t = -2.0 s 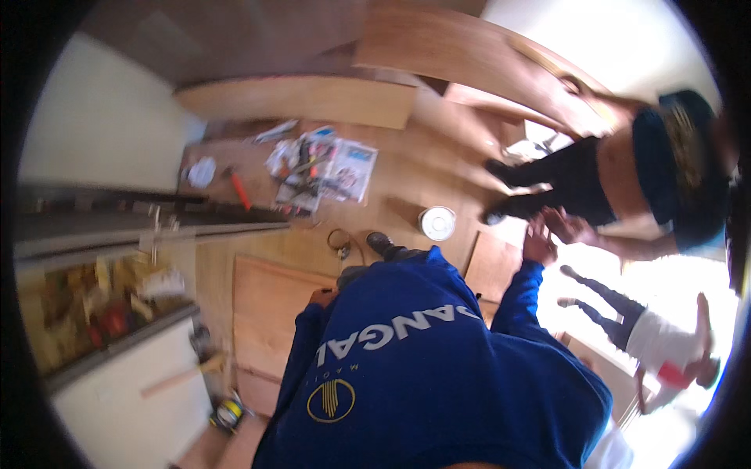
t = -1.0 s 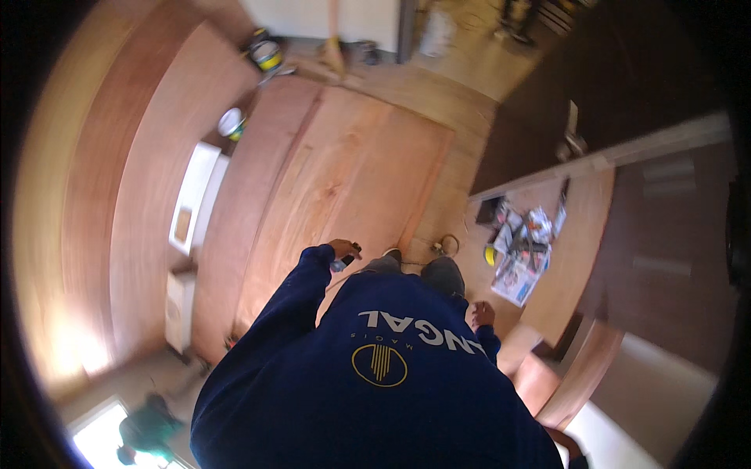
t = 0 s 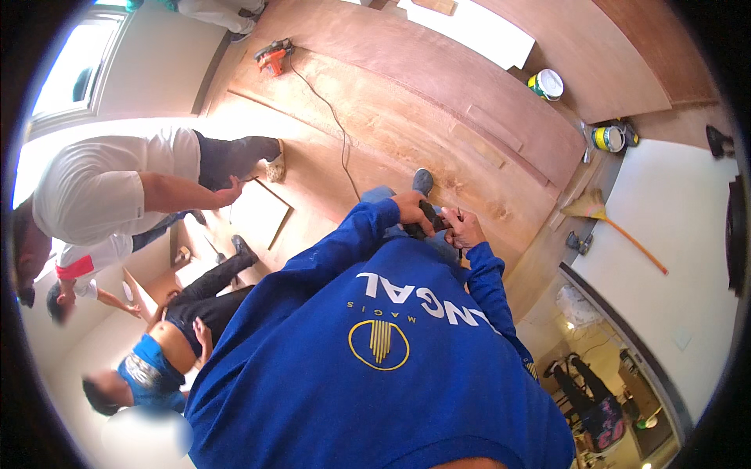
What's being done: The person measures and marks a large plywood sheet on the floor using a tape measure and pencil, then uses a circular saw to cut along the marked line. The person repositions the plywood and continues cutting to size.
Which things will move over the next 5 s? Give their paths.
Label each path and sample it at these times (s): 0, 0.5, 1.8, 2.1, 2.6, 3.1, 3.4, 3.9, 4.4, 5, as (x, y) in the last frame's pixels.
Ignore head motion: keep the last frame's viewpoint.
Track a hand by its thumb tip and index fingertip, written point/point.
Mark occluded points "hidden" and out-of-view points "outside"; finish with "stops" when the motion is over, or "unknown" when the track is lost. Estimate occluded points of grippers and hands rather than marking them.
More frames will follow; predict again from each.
black tape measure with green blade: (425, 220) (375, 194) (376, 51) (374, 58) (360, 65) (347, 68) (346, 81) outside outside outside
dark pencil with yellow end: (460, 252) (483, 158) (355, 23) (355, 31) (313, 9) hidden hidden hidden hidden hidden
left hand: (430, 234)/(425, 225) (388, 188)/(383, 184) (369, 45)/(367, 51) (364, 55)/(365, 54) (354, 61)/(359, 65) (328, 85)/(328, 83) (340, 112)/(345, 109) (462, 281)/(461, 272) (442, 177)/(446, 173) (414, 102)/(417, 104)
right hand: (444, 209)/(441, 219) (463, 118)/(460, 131) (352, 45)/(358, 41) (350, 53)/(357, 48) (279, 26)/(283, 26) (352, 74)/(326, 86) (356, 75)/(340, 88) outside outside outside

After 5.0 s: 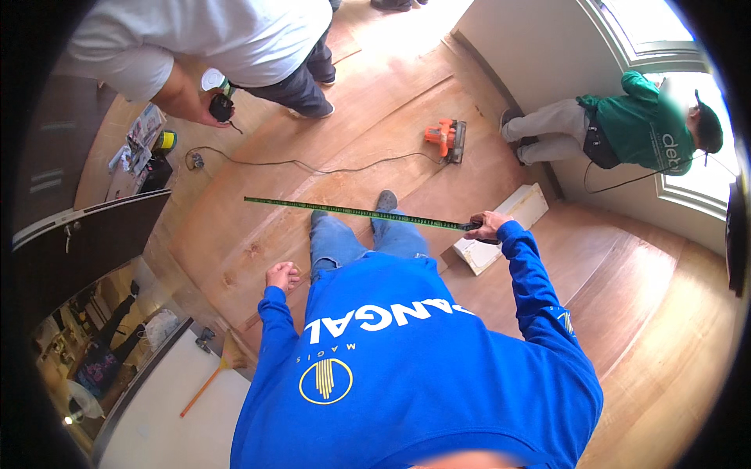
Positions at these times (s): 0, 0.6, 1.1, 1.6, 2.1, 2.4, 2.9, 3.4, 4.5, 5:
black tape measure with green blade: (482, 230) (518, 214) (496, 177) (475, 113) (453, 84) (452, 70) (446, 82) (437, 92) (386, 119) (401, 112)
black power cord of the saw: (295, 162) (295, 162) (295, 162) (295, 162) (295, 162) (295, 162) (295, 162) (300, 185) (297, 159) (297, 159)
left hand: (289, 265)/(290, 265) (312, 248)/(313, 249) (312, 252)/(313, 253) (297, 224)/(301, 227) (320, 230)/(323, 231) (354, 220)/(356, 221) (319, 181)/(320, 186) (304, 186)/(304, 191) (295, 179)/(299, 179) (285, 190)/(288, 188)
right hand: (465, 237)/(474, 227) (503, 218)/(509, 210) (483, 182)/(487, 176) (465, 121)/(470, 117) (448, 91)/(452, 88) (450, 75)/(453, 76) (445, 86)/(444, 85) (437, 97)/(435, 95) (391, 124)/(389, 122) (409, 116)/(407, 116)

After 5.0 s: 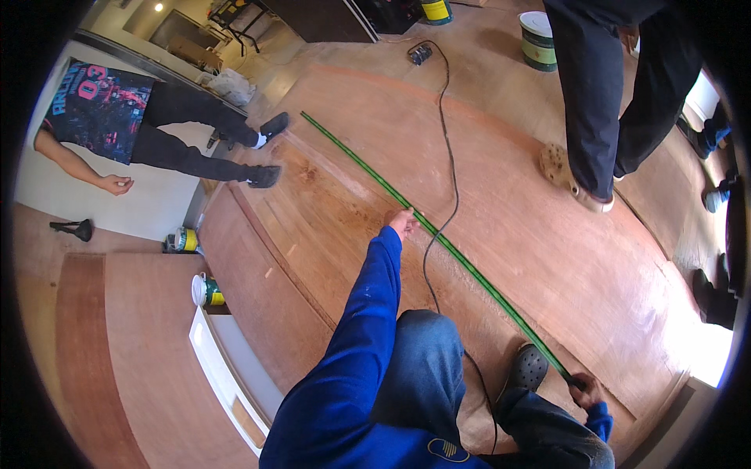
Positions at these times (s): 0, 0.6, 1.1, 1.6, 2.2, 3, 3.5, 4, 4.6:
black tape measure with green blade: (578, 383) (521, 302) (511, 299) (602, 373) (610, 390) (604, 394) (600, 391) (608, 402) (597, 397)
dark pencil with yellow end: hidden hidden hidden (621, 390) (628, 401) (616, 408) (618, 406) (609, 392) (594, 370)
left hand: (411, 205)/(415, 209) (395, 246)/(399, 249) (396, 260)/(398, 262) (461, 239)/(461, 236) (544, 324)/(545, 317) (555, 330)/(556, 324) (565, 341)/(573, 342) stops
right hand: (571, 390)/(571, 384) (511, 306)/(516, 295) (500, 303)/(506, 297) (587, 377)/(593, 362) (602, 392)/(611, 378) (598, 390)/(605, 381) (598, 390)/(601, 382) (614, 385)/(613, 382) (588, 386)/(591, 374)

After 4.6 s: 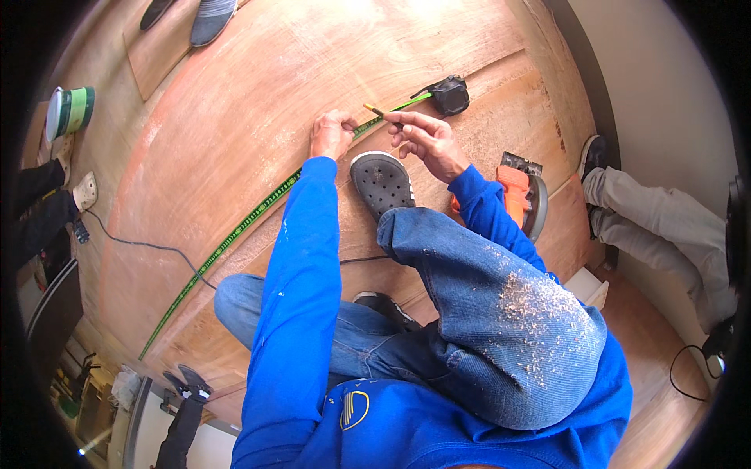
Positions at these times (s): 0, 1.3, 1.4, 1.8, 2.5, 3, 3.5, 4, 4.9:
dark pencil with yellow end: (383, 115) (398, 135) (397, 135) (395, 137) (395, 136) hidden hidden hidden (400, 135)
right hand: (401, 130)/(389, 118) (376, 138)/(374, 132) (375, 138)/(373, 133) (374, 139)/(373, 133) (375, 139)/(373, 134) (612, 263)/(583, 269) unknown

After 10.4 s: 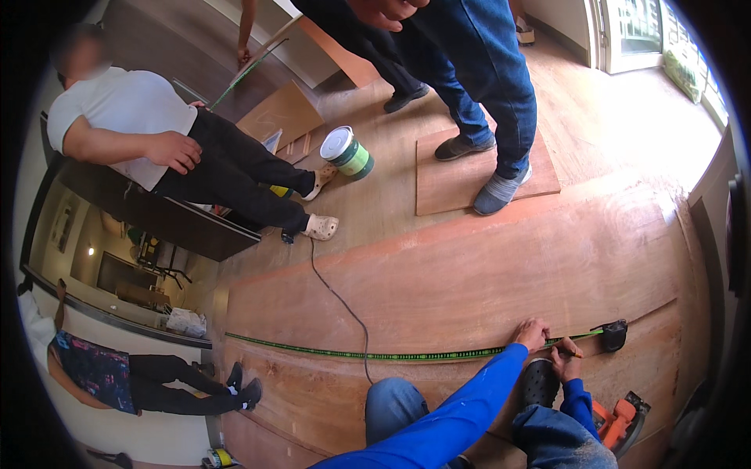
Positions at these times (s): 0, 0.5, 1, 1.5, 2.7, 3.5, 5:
dark pencil with yellow end: (566, 353) (567, 348) (568, 352) (568, 351) (568, 351) (569, 350) (609, 350)
right hand: (554, 350)/(557, 352) (550, 347)/(552, 348) (551, 347)/(552, 348) (552, 347)/(551, 348) (551, 346)/(552, 346) (551, 346)/(552, 345) (591, 341)/(591, 338)

